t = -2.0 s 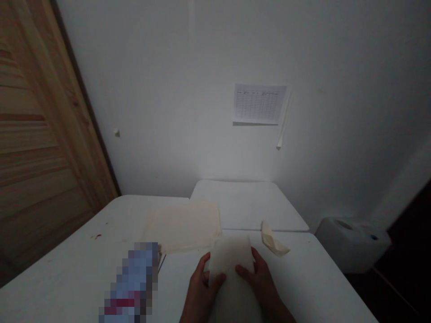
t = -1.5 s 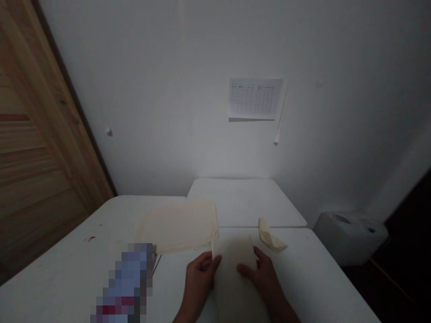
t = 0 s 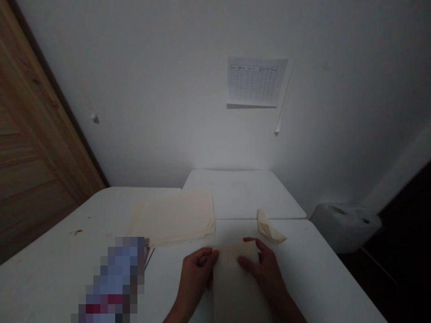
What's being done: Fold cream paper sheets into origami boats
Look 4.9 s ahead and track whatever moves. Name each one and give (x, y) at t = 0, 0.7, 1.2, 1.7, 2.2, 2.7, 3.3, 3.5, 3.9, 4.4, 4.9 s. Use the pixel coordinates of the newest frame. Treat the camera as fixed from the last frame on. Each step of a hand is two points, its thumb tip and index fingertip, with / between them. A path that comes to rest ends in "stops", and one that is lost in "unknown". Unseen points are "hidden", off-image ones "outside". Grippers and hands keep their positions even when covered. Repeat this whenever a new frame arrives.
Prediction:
left hand: (220, 251)/(219, 259) (219, 251)/(219, 258) (220, 251)/(220, 259) (219, 251)/(218, 256) (219, 251)/(218, 258) (217, 250)/(218, 258) (216, 250)/(217, 256) (216, 250)/(217, 257) (224, 255)/(223, 267) (228, 260)/(224, 277) (226, 259)/(223, 278)
right hand: (239, 257)/(243, 241) (239, 257)/(244, 242) (240, 256)/(244, 242) (239, 257)/(243, 243) (242, 253)/(243, 246) (252, 243)/(248, 250) (251, 245)/(249, 253) (252, 243)/(249, 253) (257, 240)/(254, 246) (261, 238)/(257, 242) (260, 238)/(256, 241)

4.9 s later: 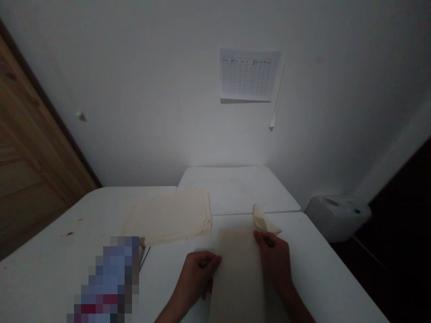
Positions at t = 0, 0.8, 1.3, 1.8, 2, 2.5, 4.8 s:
folded cream paper sheet: (237, 275) (231, 283) (231, 282) (231, 285) (231, 287) (232, 287) (238, 294)
left hand: (222, 254)/(220, 272) (209, 270)/(223, 257) (209, 272)/(221, 255) (208, 268)/(221, 253) (209, 269)/(221, 252) (210, 273)/(220, 251) (217, 283)/(215, 271)
right hand: (255, 232)/(252, 235) (247, 243)/(246, 247) (248, 242)/(246, 246) (251, 246)/(243, 248) (252, 255)/(245, 252) (256, 310)/(249, 255) (256, 288)/(256, 284)

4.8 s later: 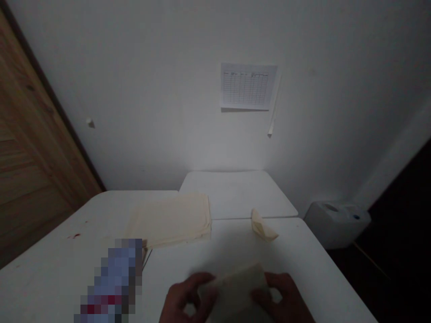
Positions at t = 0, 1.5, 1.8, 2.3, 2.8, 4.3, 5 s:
folded cream paper sheet: (236, 296) (233, 285) (232, 285) (232, 286) (232, 289) (228, 292) (230, 292)
left hand: (215, 284)/(214, 273) (219, 257)/(214, 277) (216, 255)/(215, 269) (213, 255)/(214, 266) (217, 257)/(217, 269) (207, 263)/(211, 259) (209, 278)/(213, 262)
right hand: (253, 290)/(253, 287) (241, 254)/(241, 260) (241, 256)/(242, 261) (240, 256)/(243, 262) (242, 253)/(242, 258) (248, 260)/(238, 261) (251, 276)/(241, 257)

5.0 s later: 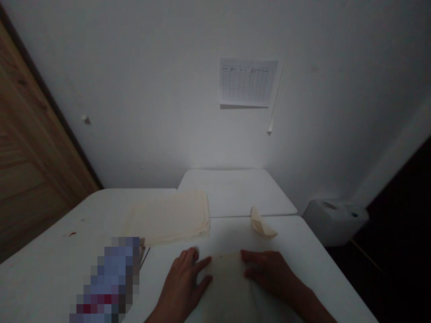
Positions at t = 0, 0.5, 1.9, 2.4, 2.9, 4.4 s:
folded cream paper sheet: (228, 290) (228, 287) (228, 288) (228, 288) (233, 282) (238, 283)
left hand: (207, 276)/(212, 260) (206, 273)/(210, 253) outside/(221, 302) unknown
right hand: (250, 274)/(240, 255) (248, 278)/(241, 268) outside/(243, 269) outside/(241, 268) outside/(242, 270) (246, 261)/(239, 246)

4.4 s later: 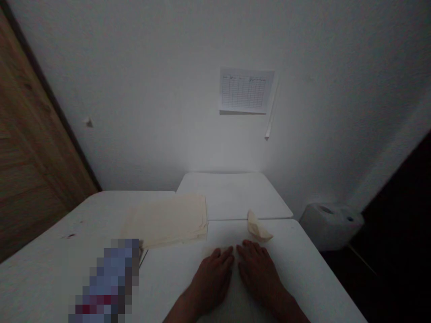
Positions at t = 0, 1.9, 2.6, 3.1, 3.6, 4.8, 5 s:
folded cream paper sheet: (234, 286) (228, 285) (224, 277) (229, 285) (230, 286) (227, 273) (226, 274)
left hand: (227, 274)/(237, 260) (208, 269)/(211, 256) (206, 251)/(206, 242) (211, 308)/(223, 308) (211, 292)/(216, 292) (210, 266)/(212, 267) (210, 266)/(213, 264)
right hand: (243, 264)/(236, 249) (255, 302)/(247, 286) (237, 253)/(241, 256) (253, 286)/(250, 294) (255, 293)/(252, 298) (246, 271)/(245, 256) (246, 268)/(244, 254)

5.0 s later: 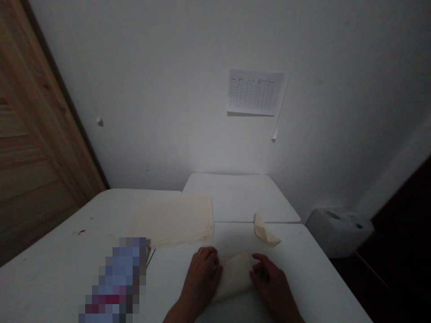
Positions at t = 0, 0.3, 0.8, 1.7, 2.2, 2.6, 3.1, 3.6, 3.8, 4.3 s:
folded cream paper sheet: (233, 276) (233, 274) (223, 253) (235, 274) (236, 278) (239, 287) stops
left hand: (217, 268)/(220, 266) (217, 267)/(219, 252) (219, 253)/(216, 256) (223, 259)/(225, 264) (226, 264)/(223, 283) (228, 266)/(225, 279) (226, 261)/(226, 273) (227, 260)/(226, 272) (227, 261)/(226, 274) (227, 262)/(225, 269)
right hand: (253, 272)/(251, 257) (254, 268)/(253, 256) (248, 256)/(254, 243) (235, 252)/(239, 239) (235, 255)/(240, 242) (235, 261)/(237, 248) (233, 263)/(236, 250) stops

